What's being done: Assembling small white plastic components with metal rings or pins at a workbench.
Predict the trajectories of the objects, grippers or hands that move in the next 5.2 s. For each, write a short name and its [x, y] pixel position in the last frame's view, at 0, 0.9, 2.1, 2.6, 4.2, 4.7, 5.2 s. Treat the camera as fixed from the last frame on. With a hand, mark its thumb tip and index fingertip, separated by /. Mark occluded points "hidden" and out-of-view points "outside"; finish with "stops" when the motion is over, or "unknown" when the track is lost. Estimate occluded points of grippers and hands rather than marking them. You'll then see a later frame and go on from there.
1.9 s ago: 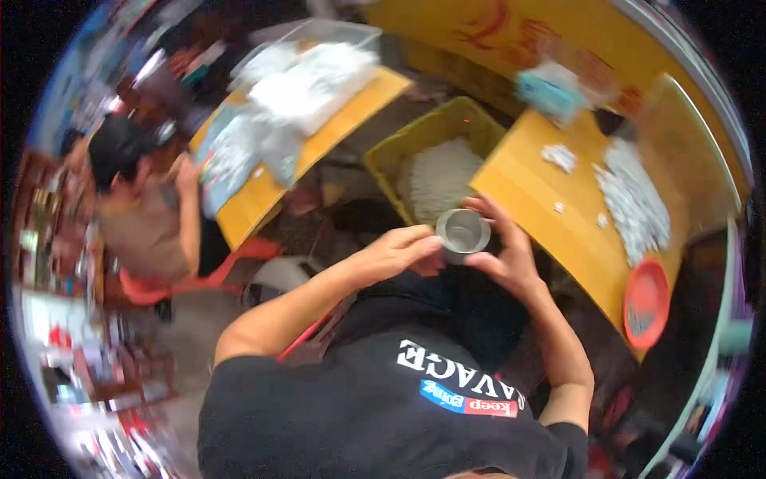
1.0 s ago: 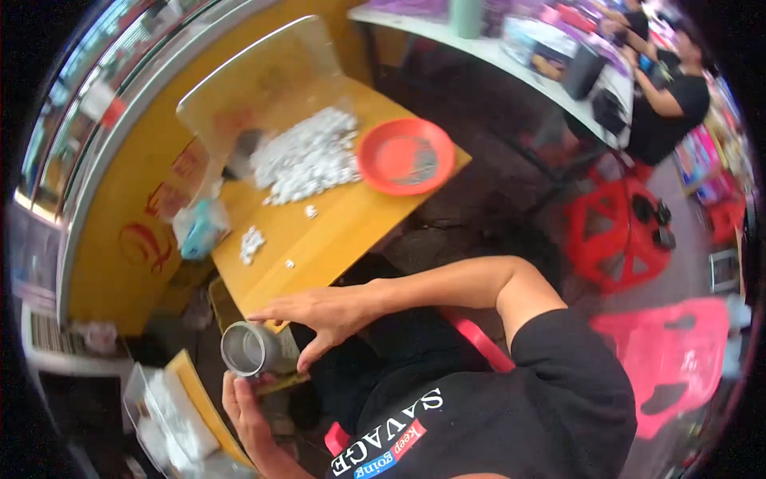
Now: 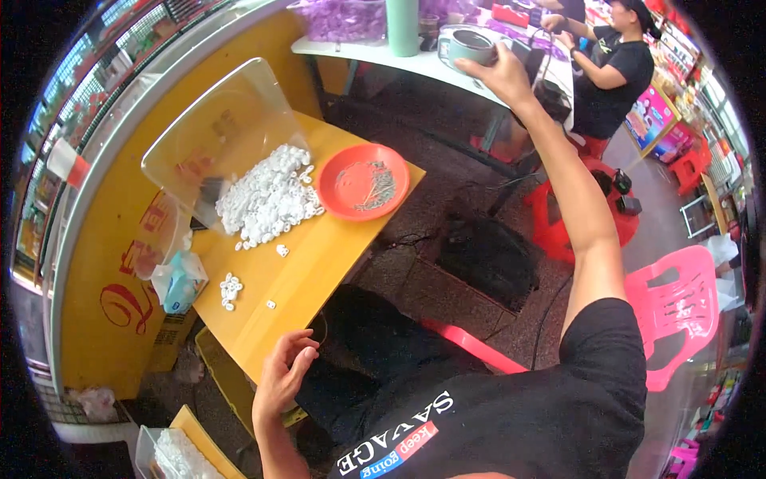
grey-green metal-lined cup: [468, 50] [412, 58] stops
left hand: [311, 349]/[309, 333] [255, 439]/[259, 408] [265, 372]/[271, 356] [278, 318]/[277, 308] [264, 304]/[265, 298] [257, 316]/[259, 311] [258, 318]/[259, 314]
right hand: [459, 64]/[483, 45] [430, 54]/[442, 55] [278, 302]/[277, 295] [277, 304]/[277, 303] [316, 215]/[309, 213] [257, 299]/[260, 302] [260, 301]/[263, 305]

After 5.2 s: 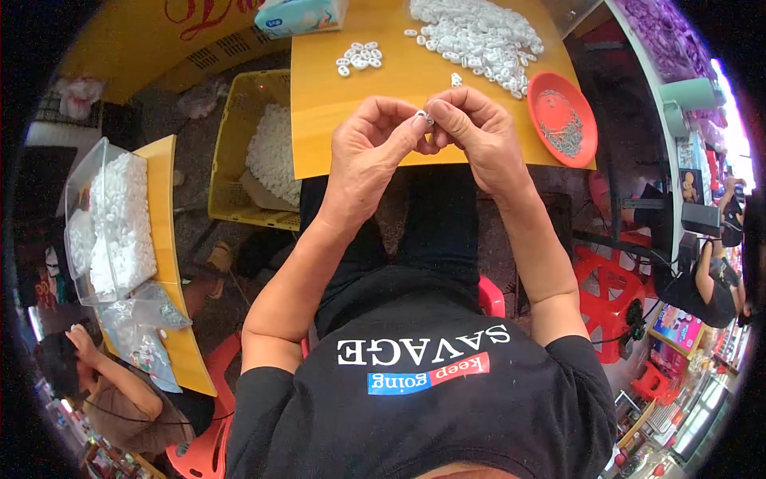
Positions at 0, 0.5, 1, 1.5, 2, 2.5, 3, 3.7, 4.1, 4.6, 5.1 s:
small white plastic insert: [424, 116] [417, 116] [420, 111] [419, 119] [412, 116] [394, 117] [395, 117] [396, 118] [395, 119] [403, 103] [412, 103]
white oval plastic shell: hidden hidden hidden hidden hidden hidden hidden [427, 67] [426, 73] [424, 85] [427, 93]
left hand: [422, 119]/[419, 114] [421, 119]/[418, 120] [415, 115]/[416, 114] [417, 123]/[417, 121] [411, 119]/[410, 119] [391, 122]/[389, 117] [392, 121]/[392, 117] [392, 120]/[392, 117] [392, 121]/[392, 118] [397, 107]/[400, 104] [407, 106]/[409, 104]
right hand: [440, 105]/[429, 110] [431, 111]/[424, 117] [435, 109]/[435, 110] [428, 118]/[429, 127] [426, 113]/[422, 119] [397, 67]/[399, 60] [396, 75]/[395, 69] [461, 48]/[458, 43] [421, 67]/[426, 61] [436, 82]/[423, 78] [441, 95]/[428, 86]

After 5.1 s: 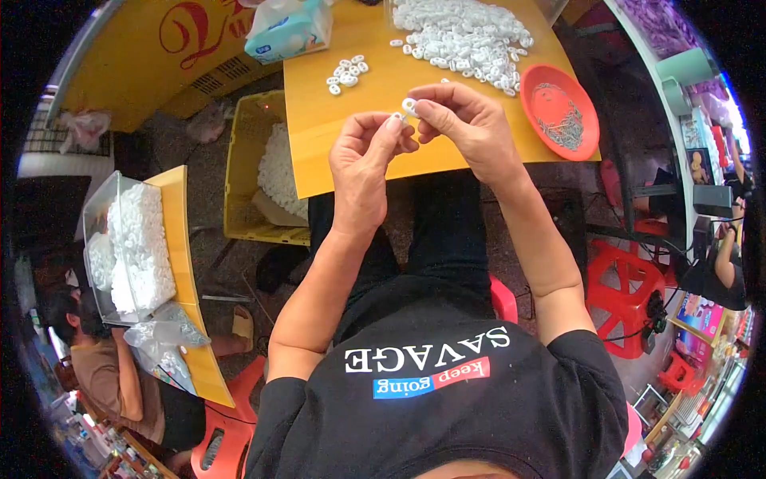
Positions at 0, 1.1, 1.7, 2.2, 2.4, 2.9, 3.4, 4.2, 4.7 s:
small white plastic insert: [397, 116] [382, 139] [282, 144] hidden hidden hidden hidden hidden hidden
white oval plastic shell: [409, 105] [383, 135] [282, 144] hidden hidden hidden hidden hidden hidden
left hand: [392, 121]/[395, 118] [379, 137]/[398, 122] [292, 143]/[289, 131] [296, 155]/[283, 137] [350, 150]/[343, 128] [400, 155]/[401, 136] [406, 152]/[407, 137] [423, 136]/[422, 123] [423, 137]/[424, 129]
right hand: [424, 106]/[412, 98] [398, 133]/[393, 93] [432, 97]/[427, 90] [447, 93]/[455, 91] [448, 94]/[457, 91] [448, 94]/[456, 91] [448, 98]/[450, 90] [432, 111]/[429, 109] [440, 129]/[437, 121]

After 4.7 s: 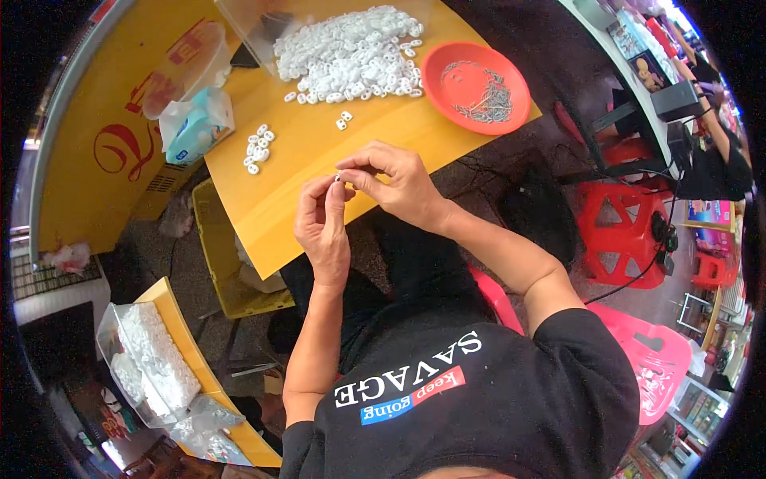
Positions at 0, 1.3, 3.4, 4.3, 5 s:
small white plastic insert: [339, 177] [335, 181] [327, 184] [324, 185] [254, 236]
left hand: [338, 187]/[338, 177] [330, 186]/[330, 180] [325, 189]/[332, 187] [323, 188]/[327, 189] [255, 239]/[258, 236]
right hand: [348, 174]/[344, 166] [444, 77]/[448, 75] [336, 173]/[337, 177] [333, 180]/[339, 178] [260, 156]/[252, 160]

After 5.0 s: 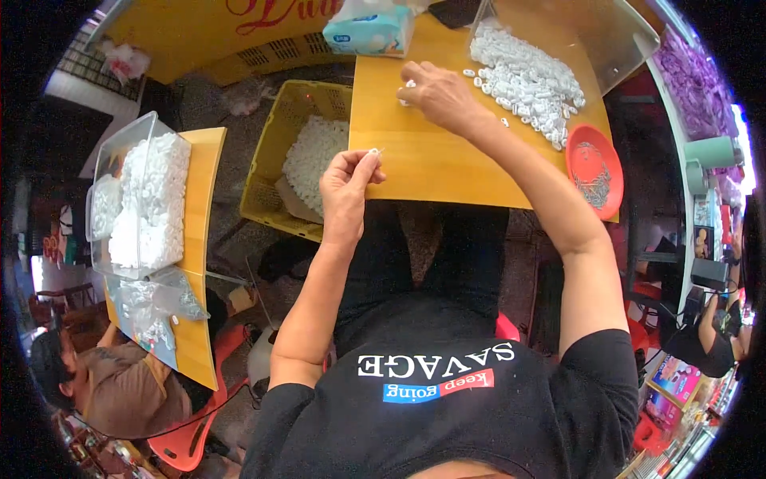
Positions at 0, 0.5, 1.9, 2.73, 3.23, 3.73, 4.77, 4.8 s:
small white plastic insert: [373, 152] [378, 152] [452, 150] [455, 148] [451, 157] [429, 165] hidden hidden
white oval plastic shell: hidden hidden [467, 147] [461, 145] [456, 151] [429, 164] hidden hidden
left hand: [374, 154]/[375, 155] [378, 155]/[379, 155] [451, 151]/[448, 153] [453, 152]/[451, 152] [439, 159]/[442, 151] [432, 169]/[448, 163] [393, 154]/[387, 131] [400, 155]/[394, 132]
right hand: [415, 94]/[405, 91] [411, 112]/[403, 109] [480, 152]/[468, 139] [473, 152]/[462, 139] [470, 153]/[459, 135] [451, 167]/[443, 127] [496, 126]/[496, 119] [496, 125]/[497, 120]

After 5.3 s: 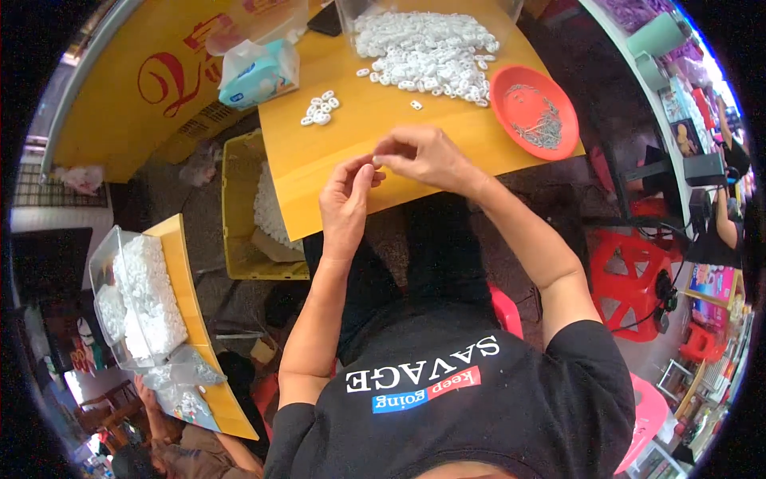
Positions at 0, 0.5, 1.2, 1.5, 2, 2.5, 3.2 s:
left hand: [368, 168]/[371, 157] [379, 168]/[383, 166] [370, 164]/[373, 161] stops
right hand: [384, 157]/[384, 151] [420, 152]/[418, 141] [517, 96]/[521, 91] [514, 97]/[515, 94] [520, 94]/[521, 88] [524, 107]/[526, 102] [448, 126]/[440, 120]

